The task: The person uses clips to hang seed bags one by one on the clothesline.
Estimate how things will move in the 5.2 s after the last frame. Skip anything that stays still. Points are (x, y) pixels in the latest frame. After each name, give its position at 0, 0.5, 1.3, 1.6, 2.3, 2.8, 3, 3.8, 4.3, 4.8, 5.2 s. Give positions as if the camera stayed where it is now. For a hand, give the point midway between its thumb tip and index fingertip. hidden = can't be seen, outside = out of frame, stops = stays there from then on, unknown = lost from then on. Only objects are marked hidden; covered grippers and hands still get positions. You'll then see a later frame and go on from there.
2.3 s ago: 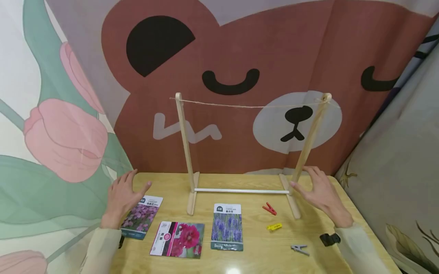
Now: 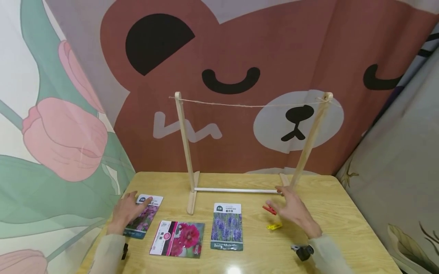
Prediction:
seed bag with small pink-purple flowers: (142, 217) (142, 217) (143, 217) (142, 217) (143, 216) (141, 215) (141, 214) (140, 210) (146, 202) (153, 197) (160, 193)
red clip: (270, 209) (270, 209) (269, 208) (268, 207) (270, 205) (270, 203) (271, 200) (268, 194) (263, 183) (260, 172) (256, 168)
left hand: (144, 196) (143, 202) (143, 206) (143, 205) (136, 200) (134, 198) (134, 197) (134, 192) (142, 187) (148, 182) (154, 179)
right hand: (273, 194) (269, 199) (267, 208) (267, 212) (268, 210) (268, 202) (268, 201) (268, 191) (263, 179) (260, 169) (256, 166)

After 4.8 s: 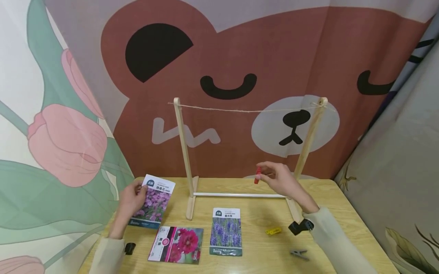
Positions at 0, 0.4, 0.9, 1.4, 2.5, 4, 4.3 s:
seed bag with small pink-purple flowers: (152, 202) (159, 198) (167, 193) (174, 189) (185, 176) (199, 166) (200, 162)
red clip: (258, 176) (254, 171) (250, 168) (247, 163) (240, 144) (229, 123) (227, 120)
left hand: (147, 186) (153, 183) (160, 179) (164, 176) (176, 163) (190, 152) (190, 148)
right hand: (258, 172) (254, 169) (251, 166) (247, 161) (240, 141) (229, 120) (226, 118)

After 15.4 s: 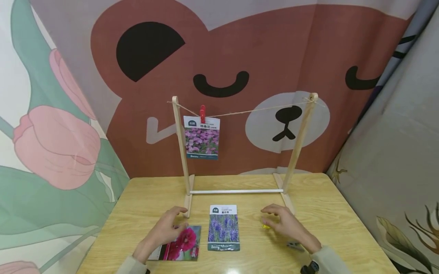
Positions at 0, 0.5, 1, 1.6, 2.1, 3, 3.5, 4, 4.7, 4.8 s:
seed bag with large crimson flower: (174, 243) (174, 243) (174, 242) (175, 244) (174, 244) (173, 245) (175, 240) (179, 234) (193, 223) (195, 221)
yellow clip: (268, 226) (270, 223) (270, 224) (271, 223) (270, 218) (272, 214) (271, 207) (271, 202) (273, 196) (273, 195)
left hand: (189, 217) (191, 227) (188, 235) (188, 235) (186, 235) (186, 230) (187, 225) (191, 218) (196, 207) (197, 205)
right hand: (263, 217) (264, 222) (265, 225) (267, 227) (265, 219) (270, 207) (269, 203) (269, 198) (272, 192) (273, 191)

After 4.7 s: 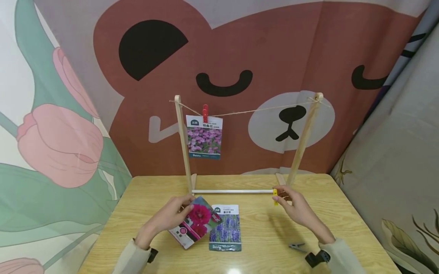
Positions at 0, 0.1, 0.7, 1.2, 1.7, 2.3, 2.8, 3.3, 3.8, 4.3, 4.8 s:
seed bag with large crimson flower: (195, 223) (196, 222) (205, 215) (212, 210) (218, 208) (225, 200) (228, 194) (230, 191) (230, 187) (231, 184) (235, 182)
yellow clip: (276, 197) (276, 197) (278, 192) (280, 189) (281, 184) (278, 178) (276, 172) (275, 167) (273, 162) (273, 158) (272, 153)
left hand: (198, 207) (199, 205) (203, 202) (208, 199) (213, 197) (216, 191) (217, 183) (219, 181) (219, 178) (221, 176) (224, 172)
right hand: (275, 193) (276, 192) (278, 189) (280, 186) (281, 181) (279, 175) (277, 169) (277, 165) (274, 161) (273, 156) (273, 151)

